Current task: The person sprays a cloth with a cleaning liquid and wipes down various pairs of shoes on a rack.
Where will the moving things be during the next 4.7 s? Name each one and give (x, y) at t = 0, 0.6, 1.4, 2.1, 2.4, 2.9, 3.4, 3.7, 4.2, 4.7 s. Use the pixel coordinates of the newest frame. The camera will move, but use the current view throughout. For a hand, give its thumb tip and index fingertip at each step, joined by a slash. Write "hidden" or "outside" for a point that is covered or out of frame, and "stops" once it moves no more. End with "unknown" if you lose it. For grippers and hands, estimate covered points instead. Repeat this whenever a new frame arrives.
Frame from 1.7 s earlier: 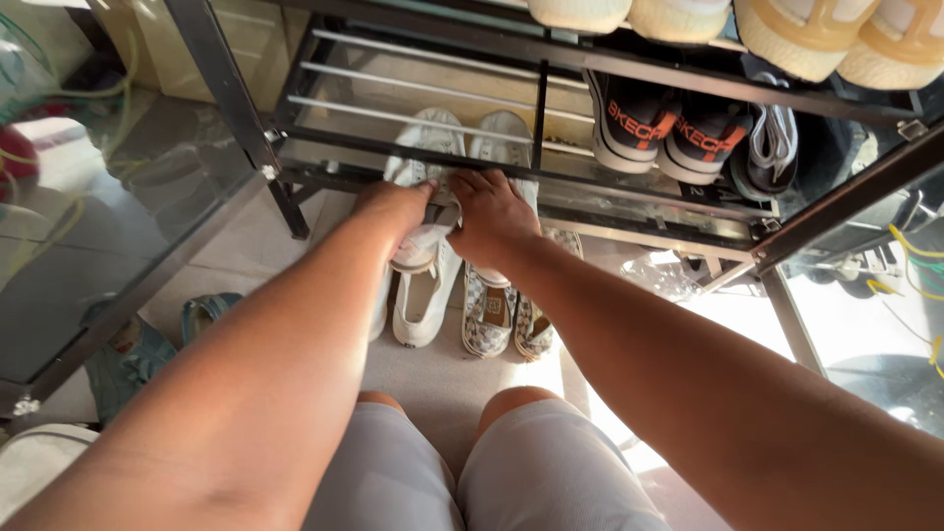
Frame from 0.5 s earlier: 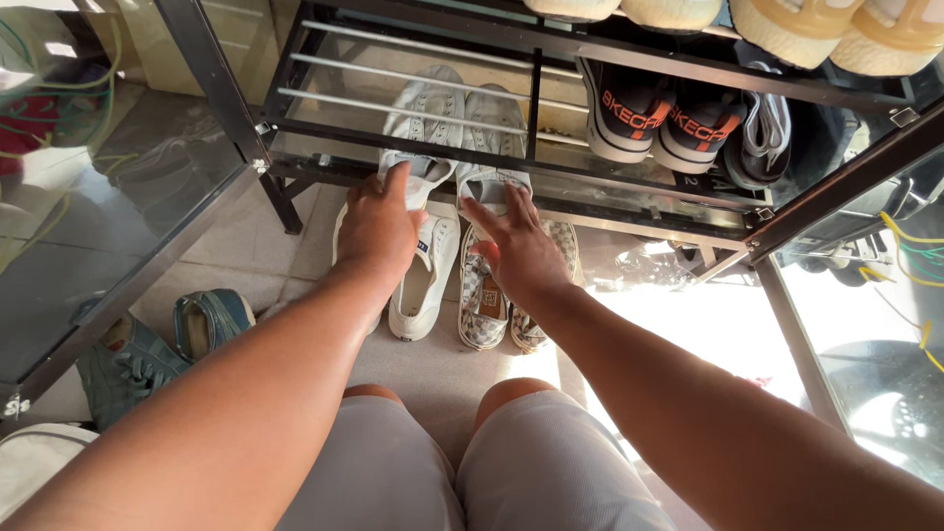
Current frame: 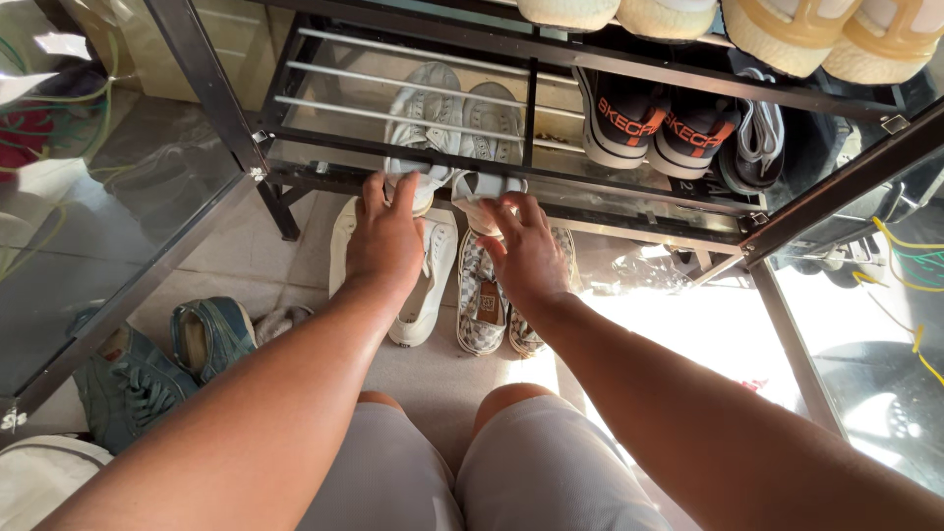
light grey lace-up sneaker (left of pair): (422, 130) (421, 111) (413, 101) (409, 105) (409, 104) (408, 97) (409, 94) (415, 81) stops
light grey lace-up sneaker (right of pair): (491, 150) (485, 129) (481, 122) (481, 124) (480, 121) stops
left hand: (422, 225)/(414, 177) (421, 196)/(394, 168) (422, 186)/(384, 158) (424, 187)/(422, 181) (412, 174)/(412, 170) (410, 191)/(408, 169) (426, 208)/(413, 169) (429, 192)/(409, 158) (460, 221)/(469, 177) (469, 221)/(474, 167)
right hand: (479, 244)/(484, 203) (487, 209)/(506, 182) (469, 189)/(512, 175) (444, 211)/(429, 170) (436, 217)/(420, 159) (431, 229)/(421, 163) (455, 238)/(449, 172) (473, 239)/(476, 178) (476, 237)/(480, 177) (465, 247)/(486, 178)

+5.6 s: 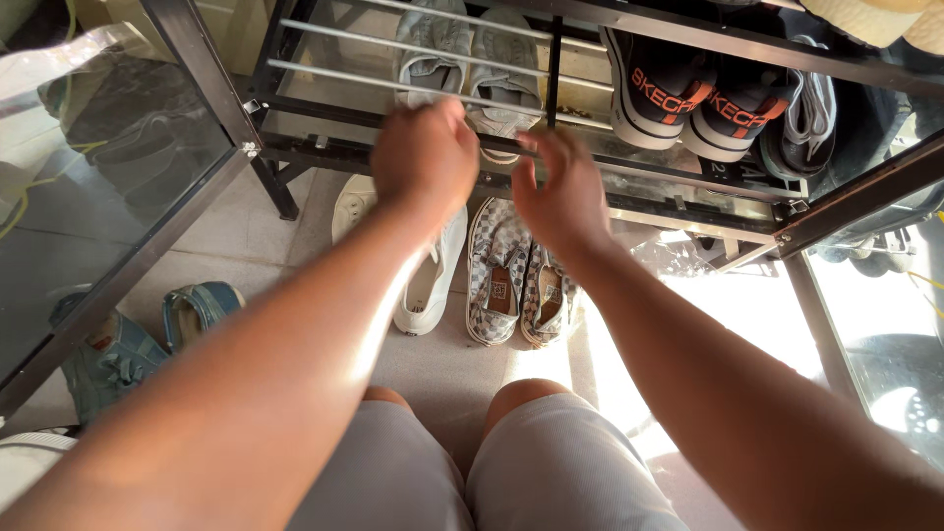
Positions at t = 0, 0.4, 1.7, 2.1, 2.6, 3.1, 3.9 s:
light grey lace-up sneaker (left of pair): (432, 56) (426, 67) (356, 29) (342, 26) (327, 44) (322, 50) (329, 42)
light grey lace-up sneaker (right of pair): (503, 83) (497, 86) (425, 54) (403, 53) (400, 56) (395, 60) (404, 52)
left hand: (463, 128)/(458, 131) (464, 125)/(447, 107) (369, 76)/(345, 68) (338, 60)/(328, 57) (346, 115)/(305, 97) (359, 113)/(334, 103) (312, 86)/(294, 78)
right hand: (524, 160)/(520, 128) (473, 124)/(478, 130) (406, 97)/(426, 103) (404, 93)/(411, 96) (402, 124)/(424, 80) (396, 127)/(403, 85) (386, 117)/(401, 96)

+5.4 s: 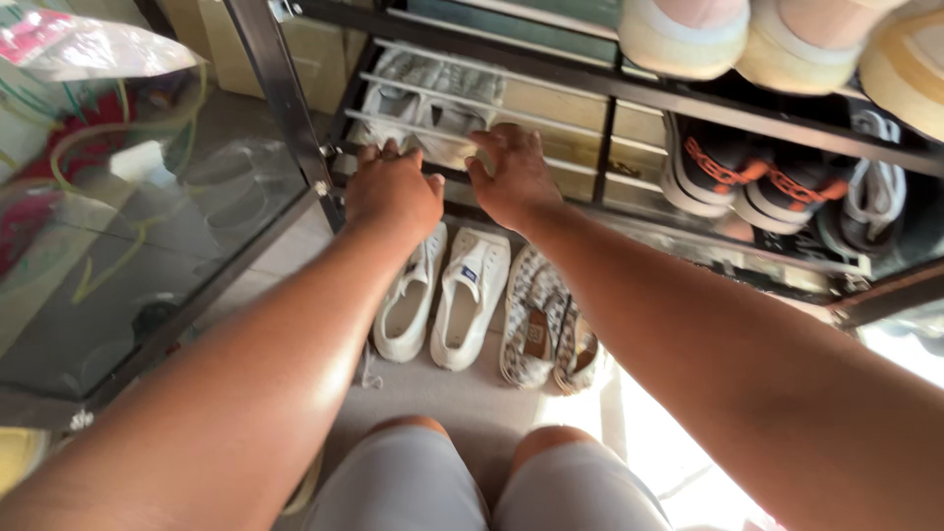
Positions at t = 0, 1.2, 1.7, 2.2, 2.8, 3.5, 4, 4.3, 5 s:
left hand: (437, 177)/(414, 151) (482, 405)/(467, 349) (406, 407)/(395, 365) (405, 416)/(395, 377) (328, 479)/(319, 437) (386, 453)/(379, 410) (601, 344)/(604, 280) (689, 262)/(716, 160) (36, 400)/(52, 360)
right hand: (471, 164)/(475, 136) (582, 441)/(599, 396) (559, 412)/(578, 377) (536, 421)/(544, 378) (549, 440)/(559, 397) (756, 496)/(764, 458) outside outside (655, 336)/(652, 283)

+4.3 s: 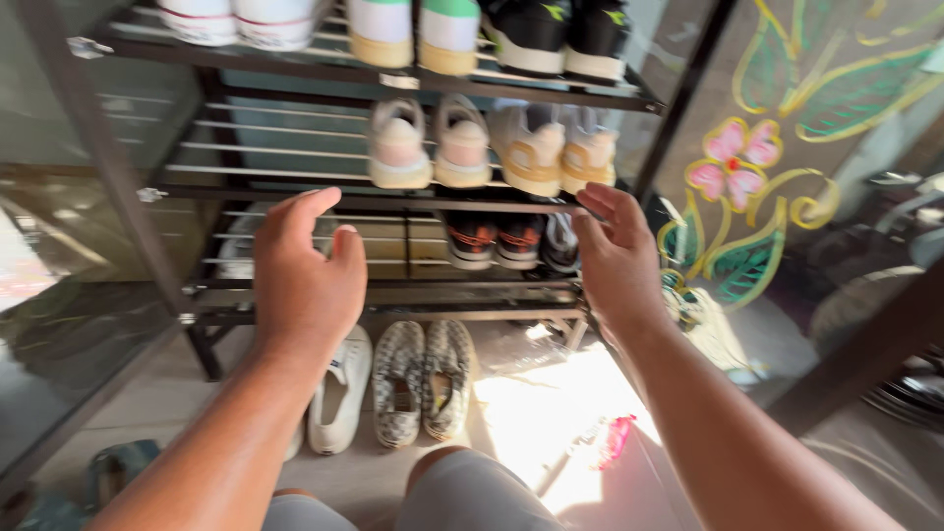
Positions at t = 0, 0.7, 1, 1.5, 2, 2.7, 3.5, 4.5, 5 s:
grey cleaning cloth: (189, 465) (189, 465) (189, 465) (227, 462) (218, 424) (328, 378) (364, 336) (343, 355) (318, 351)
left hand: (344, 229)/(333, 194) outside outside (229, 447)/(217, 437) (205, 423)/(177, 421) (320, 332)/(302, 334) (301, 368)/(306, 357) (290, 359)/(292, 355) (243, 288)/(273, 294)
right hand: (578, 214)/(585, 190) (384, 291)/(383, 273) (322, 370)/(325, 349) (319, 399)/(321, 380) (335, 407)/(330, 394) (349, 316)/(343, 323) (440, 238)/(426, 252) (348, 310)/(323, 313) (350, 272)/(327, 290)

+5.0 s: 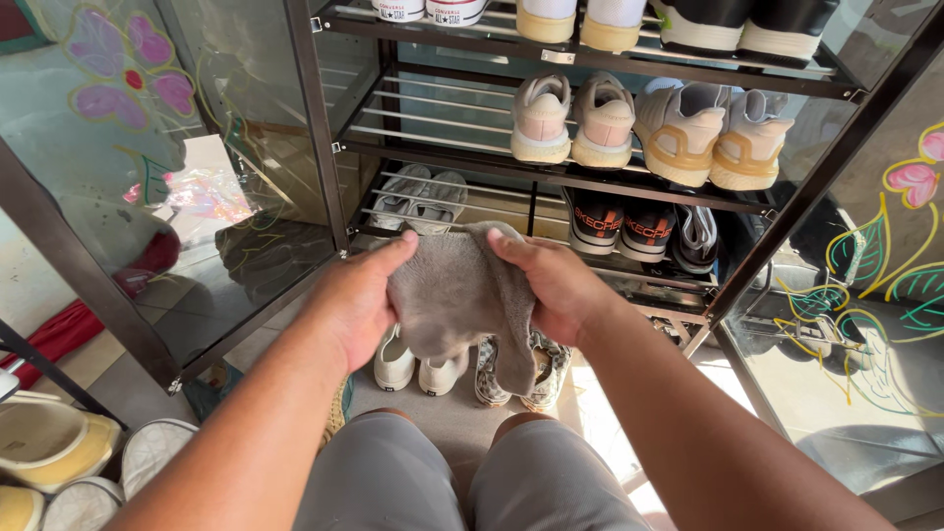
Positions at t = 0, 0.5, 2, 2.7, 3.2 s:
grey cleaning cloth: (460, 295) (449, 275) (457, 239) (449, 291) (354, 277)
left hand: (410, 230)/(429, 241) (389, 211)/(394, 222) (339, 192)/(355, 191) (450, 213)/(472, 205) (338, 183)/(346, 184)
right hand: (497, 229)/(472, 245) (545, 228)/(550, 221) (590, 187)/(573, 198) (500, 202)/(483, 208) (409, 237)/(392, 238)

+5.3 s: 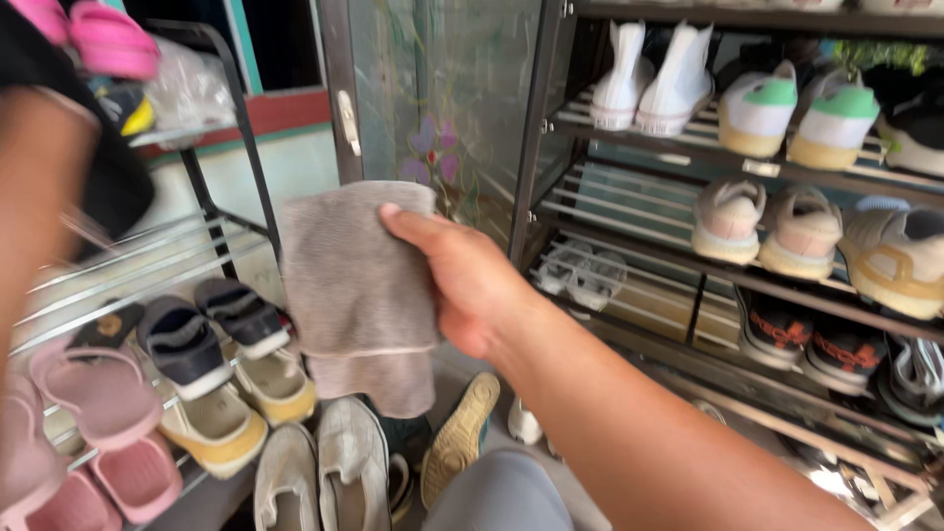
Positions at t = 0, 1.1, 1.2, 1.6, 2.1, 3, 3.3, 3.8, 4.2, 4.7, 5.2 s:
grey cleaning cloth: (361, 292) (705, 396) (699, 394) (691, 385) (689, 382) (698, 384) (702, 382) (701, 381) (705, 383) (722, 380) (735, 400)
black spray bottle: hidden (604, 412) (605, 418) (606, 408) (621, 400) (621, 368) (637, 388) (648, 380) (650, 388) (635, 392) (613, 432)
right hand: (390, 211)/(368, 223) (769, 354)/(729, 348) (765, 353)/(720, 347) (754, 344)/(709, 336) (752, 346)/(706, 339) (766, 348)/(728, 339) (769, 347)/(733, 340) (766, 349)/(733, 343) (770, 351)/(734, 344) (794, 346)/(765, 340) (802, 370)/(768, 364)

